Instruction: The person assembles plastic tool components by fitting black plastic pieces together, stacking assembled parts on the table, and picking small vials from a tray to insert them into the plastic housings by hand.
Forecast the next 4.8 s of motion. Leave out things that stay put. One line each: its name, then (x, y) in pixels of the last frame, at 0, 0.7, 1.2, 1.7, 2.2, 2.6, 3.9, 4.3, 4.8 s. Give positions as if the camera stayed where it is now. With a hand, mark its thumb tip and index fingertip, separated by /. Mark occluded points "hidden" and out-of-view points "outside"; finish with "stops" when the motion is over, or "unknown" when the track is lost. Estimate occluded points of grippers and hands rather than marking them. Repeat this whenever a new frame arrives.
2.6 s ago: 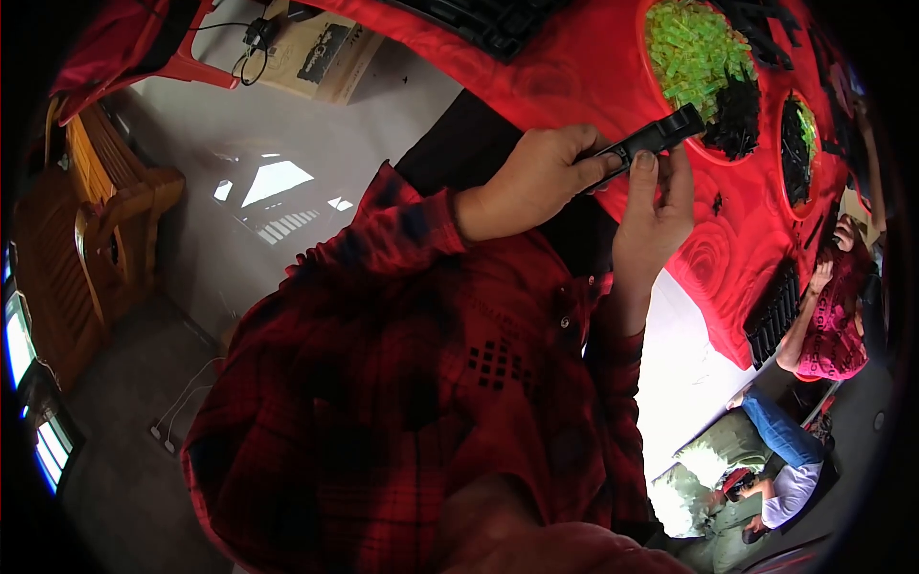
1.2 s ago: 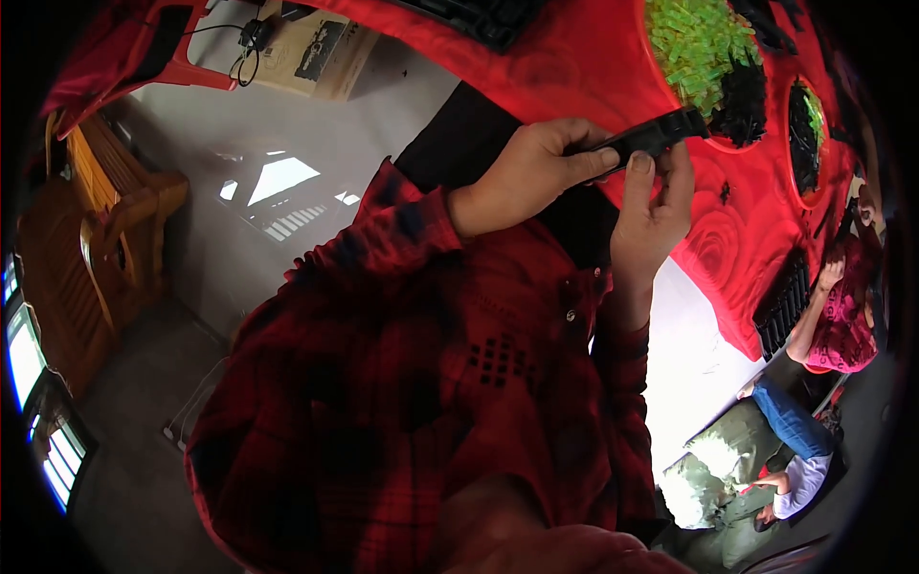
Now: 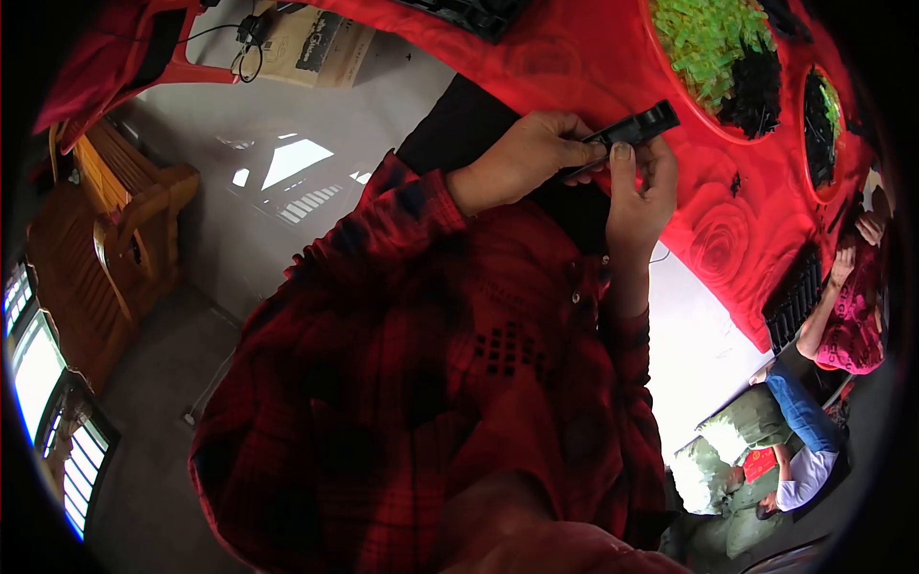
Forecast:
long black plastic housing: (609, 141) (610, 124) (610, 99) (625, 82) (631, 97) (631, 101) (612, 119) stops
left hand: (603, 147)/(600, 154) (598, 134)/(594, 127) (595, 104)/(587, 87) (615, 92)/(606, 94) (619, 106)/(613, 112) (604, 116)/(615, 110) (601, 123)/(588, 122) (593, 125)/(583, 125) (592, 120)/(584, 115)
right hand: (615, 146)/(634, 132) (629, 126)/(631, 116) (717, 82)/(713, 81) (652, 62)/(672, 49) (662, 85)/(686, 58) (673, 87)/(688, 59) (651, 124)/(668, 102) stops

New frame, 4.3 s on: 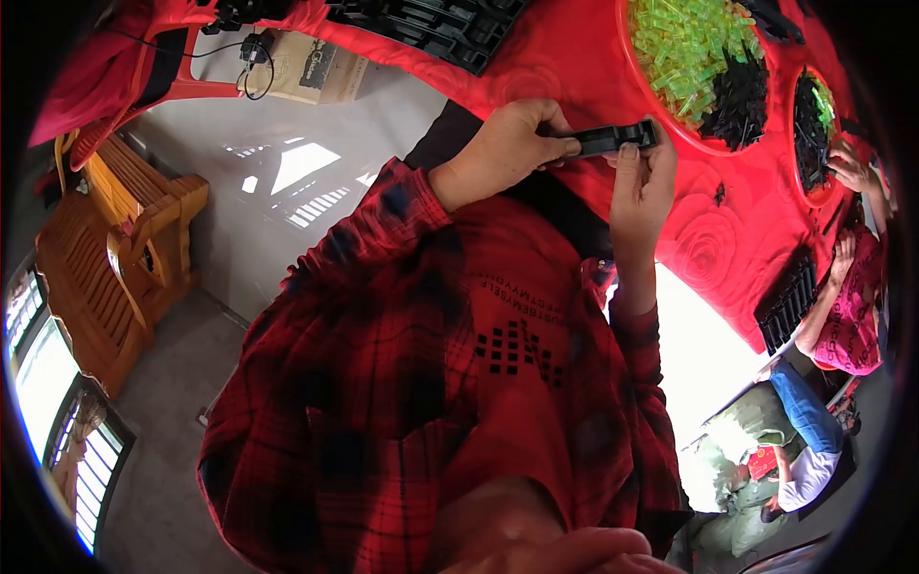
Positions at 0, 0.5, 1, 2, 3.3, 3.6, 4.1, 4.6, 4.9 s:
long black plastic housing: (589, 142) (590, 140) (589, 120) (581, 122) (581, 122) (580, 121) (567, 121) stops
small yellow-green vial: hidden hidden hidden (615, 116) (595, 123) stops
left hand: (574, 146)/(565, 146) (573, 141)/(566, 136) (573, 122)/(564, 115) (570, 119)/(566, 106) (570, 119)/(564, 103) (568, 119)/(567, 101) (534, 139)/(542, 104) stops
right hand: (626, 146)/(645, 120) (623, 145)/(650, 118) (682, 79)/(691, 75) (611, 126)/(618, 103) (591, 129)/(596, 115) stops

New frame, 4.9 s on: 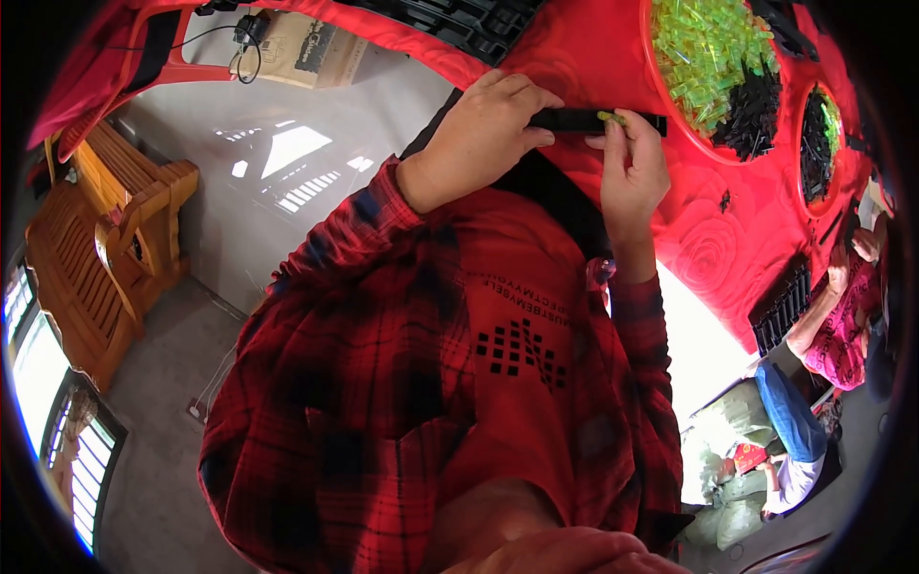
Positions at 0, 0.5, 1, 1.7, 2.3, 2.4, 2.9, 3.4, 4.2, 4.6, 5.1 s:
long black plastic housing: (582, 121) (576, 117) (576, 159) (601, 135) (600, 134) (600, 134) (576, 134) (579, 131) (581, 132) (572, 141) (543, 129)
small yellow-green vial: (612, 118) (615, 116) (665, 155) (624, 150) (636, 120) (635, 119) (613, 122) (607, 123) (605, 124) (613, 126) (635, 107)
left hand: (547, 136)/(559, 104) (544, 138)/(554, 105) (542, 128)/(567, 126) (581, 121)/(602, 73) (594, 177)/(573, 155) (590, 176)/(571, 158) (554, 156)/(532, 145) (561, 148)/(542, 145) (572, 146)/(557, 156) (556, 119)/(568, 159) (503, 133)/(520, 158)
right hand: (611, 127)/(617, 111) (617, 126)/(627, 109) (672, 167)/(680, 152) (622, 157)/(635, 152) (638, 126)/(646, 112) (637, 124)/(646, 110) (615, 126)/(621, 113) (612, 127)/(618, 115) (607, 128)/(610, 117) (617, 131)/(622, 123) (650, 102)/(644, 93)

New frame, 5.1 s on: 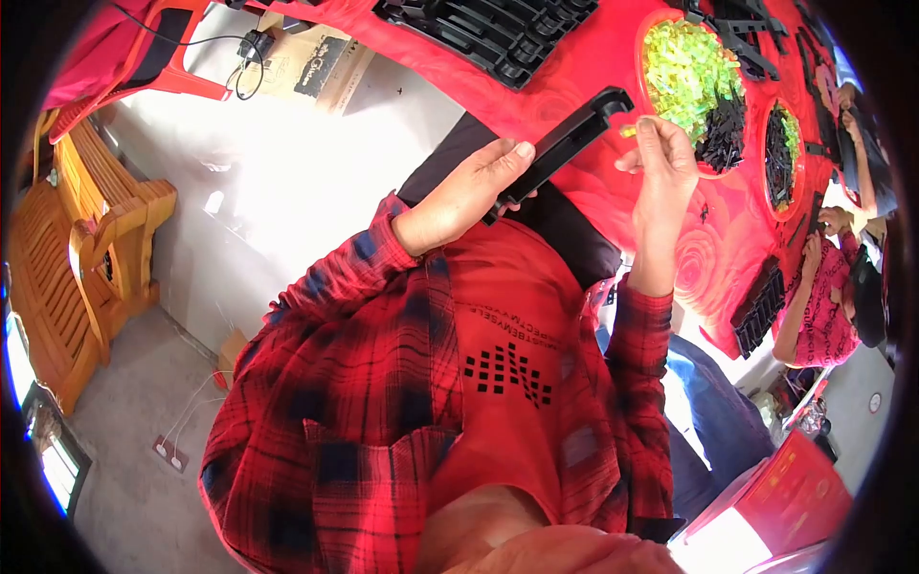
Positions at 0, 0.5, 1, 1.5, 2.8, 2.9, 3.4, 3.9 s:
long black plastic housing: (560, 146) (471, 145) (418, 167) (423, 172) (557, 167) (569, 161) (573, 141) (564, 143)
small yellow-green vial: (633, 129) (516, 162) (462, 179) (466, 185) (634, 169) (627, 159) (611, 137) (582, 120)
left hand: (527, 148)/(535, 175) (479, 177)/(499, 147) (461, 200)/(457, 152) (469, 207)/(467, 163) (561, 207)/(581, 176) (573, 194)/(590, 172) (559, 155)/(576, 161) (541, 145)/(563, 154)
right hand: (647, 124)/(640, 118) (528, 170)/(533, 146) (465, 188)/(469, 170) (469, 188)/(470, 176) (647, 173)/(646, 163) (644, 155)/(640, 150) (621, 138)/(621, 127) (584, 124)/(592, 112)

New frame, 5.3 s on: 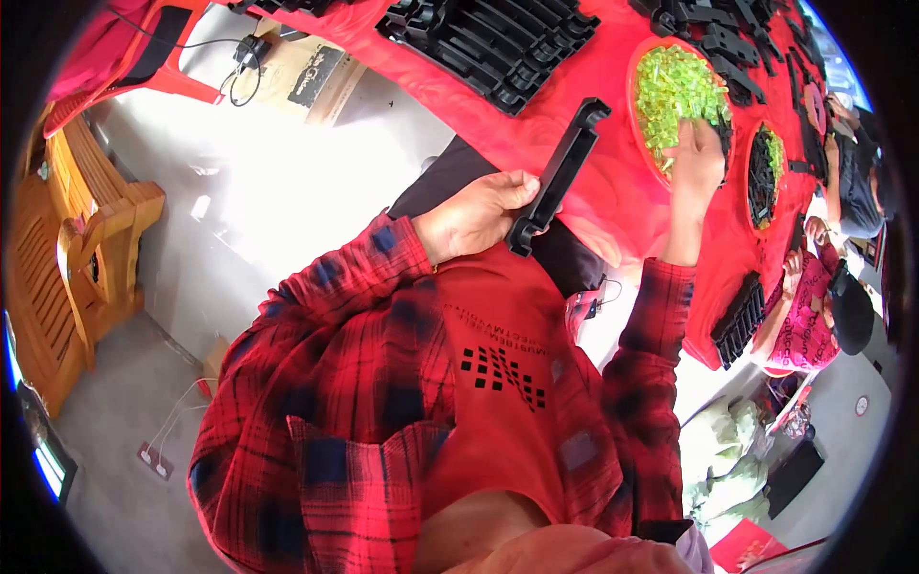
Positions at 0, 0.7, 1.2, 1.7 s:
long black plastic housing: (561, 172) (579, 151) (589, 159) (579, 159)
left hand: (529, 181)/(548, 191) (557, 159)/(561, 168) (562, 162)/(569, 170) (554, 154)/(559, 157)
right hand: (687, 123)/(691, 120) (570, 188)/(599, 136) (579, 183)/(609, 151) (572, 178)/(606, 146)

